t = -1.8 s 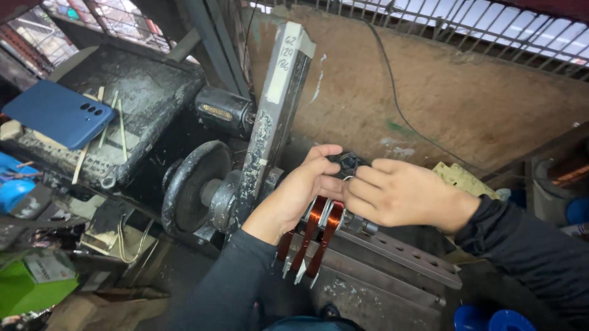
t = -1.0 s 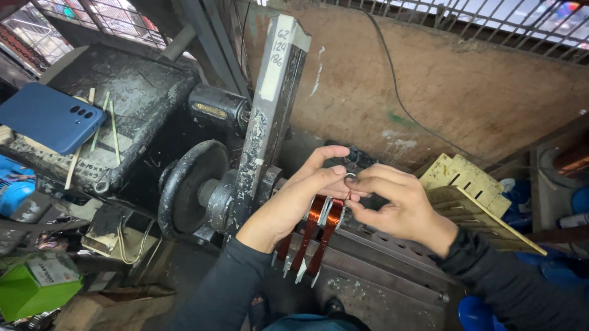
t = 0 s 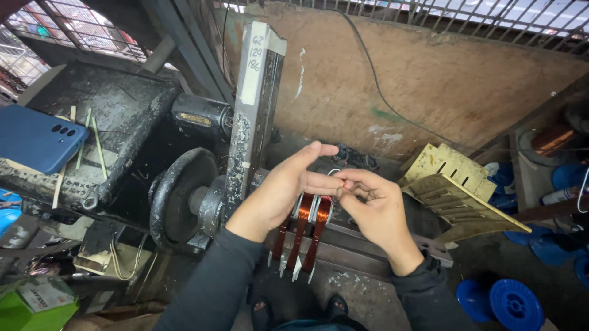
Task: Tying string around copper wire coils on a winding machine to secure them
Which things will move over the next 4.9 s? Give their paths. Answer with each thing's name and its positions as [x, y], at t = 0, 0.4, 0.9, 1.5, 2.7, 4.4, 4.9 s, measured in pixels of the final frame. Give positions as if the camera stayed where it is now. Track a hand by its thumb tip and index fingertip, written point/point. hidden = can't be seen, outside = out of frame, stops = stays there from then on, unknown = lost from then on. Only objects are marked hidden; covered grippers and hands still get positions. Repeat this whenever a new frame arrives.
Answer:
left hand: [316, 143]/[342, 149] [333, 127]/[348, 144] [296, 134]/[318, 134] [340, 197]/[336, 195] [338, 188]/[338, 191] [316, 313]/[314, 275] unknown
right hand: [336, 192]/[336, 174] [339, 193]/[339, 176] [336, 194]/[335, 168] [346, 184]/[334, 172] [343, 193]/[335, 178] [173, 242]/[186, 204] unknown

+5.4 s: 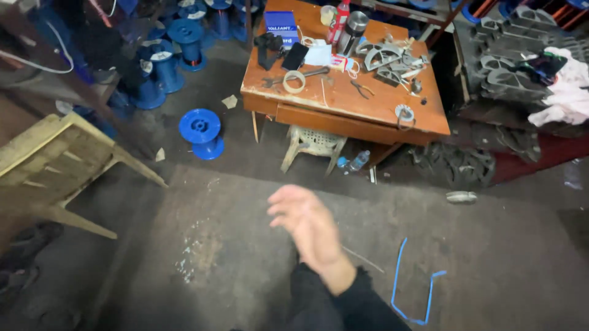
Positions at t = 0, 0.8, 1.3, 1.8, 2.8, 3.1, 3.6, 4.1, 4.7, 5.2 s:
yellow-handled cutting pliers: [361, 89] [361, 89] [367, 92] [380, 54] [342, 96] [292, 180] outside outside outside outside
left hand: [200, 303]/[186, 258] [379, 100]/[373, 95] [358, 95]/[349, 79] [360, 63]/[356, 68] [346, 94]/[342, 90] [298, 181]/[290, 174] outside outside outside outside
right hand: [298, 209]/[283, 192] [380, 95]/[380, 89] [368, 98]/[372, 93] [387, 48]/[381, 47] [354, 94]/[338, 95] [305, 176]/[289, 180] outside outside outside outside

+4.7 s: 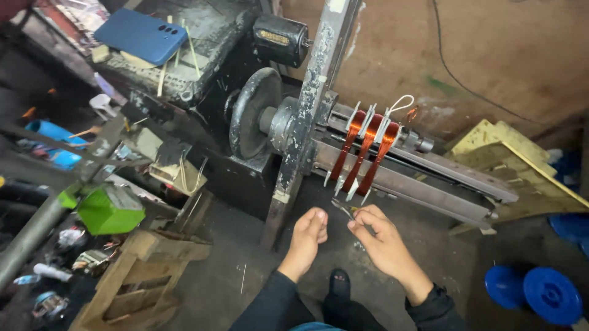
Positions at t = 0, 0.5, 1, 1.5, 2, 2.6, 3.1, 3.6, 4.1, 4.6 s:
yellow-handled cutting pliers: [352, 213] [345, 223] [346, 224] [345, 221] [342, 218] [360, 253] [297, 152] [211, 31] [208, 24] [217, 24]
thin copper wire strand: [324, 204] [323, 214] [326, 213] [326, 213] [323, 210] hidden hidden hidden [207, 102] [213, 193]
left hand: [323, 212]/[323, 225] [319, 222]/[318, 235] [319, 223]/[318, 235] [319, 220]/[318, 233] [317, 219]/[316, 231] [280, 245]/[287, 251] [248, 200]/[253, 203] [192, 107]/[205, 110] [201, 101]/[215, 106] [210, 185]/[212, 183]
right hand: [352, 223]/[361, 235] [344, 229]/[353, 243] [346, 228]/[348, 227] [349, 228]/[353, 224] [348, 224]/[354, 223] [352, 255]/[348, 256] [296, 166]/[294, 146] [203, 46]/[202, 22] [195, 29]/outside [213, 194]/[208, 188]

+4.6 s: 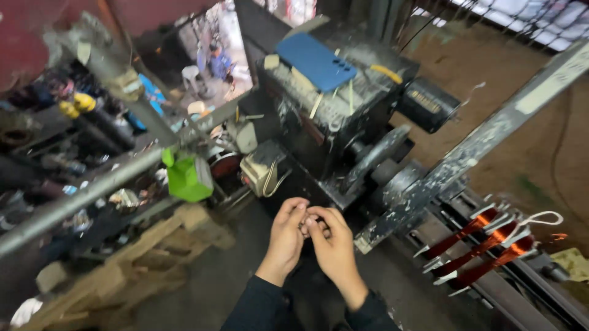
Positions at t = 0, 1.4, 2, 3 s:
thin copper wire strand: [306, 217] [269, 202] [259, 251] hidden
left hand: [304, 207]/[305, 205] [270, 198]/[272, 197] [270, 207]/[274, 206] [417, 280]/[415, 265]
right hand: [311, 219]/[307, 211] [281, 209]/[280, 197] [263, 240]/[259, 242] outside

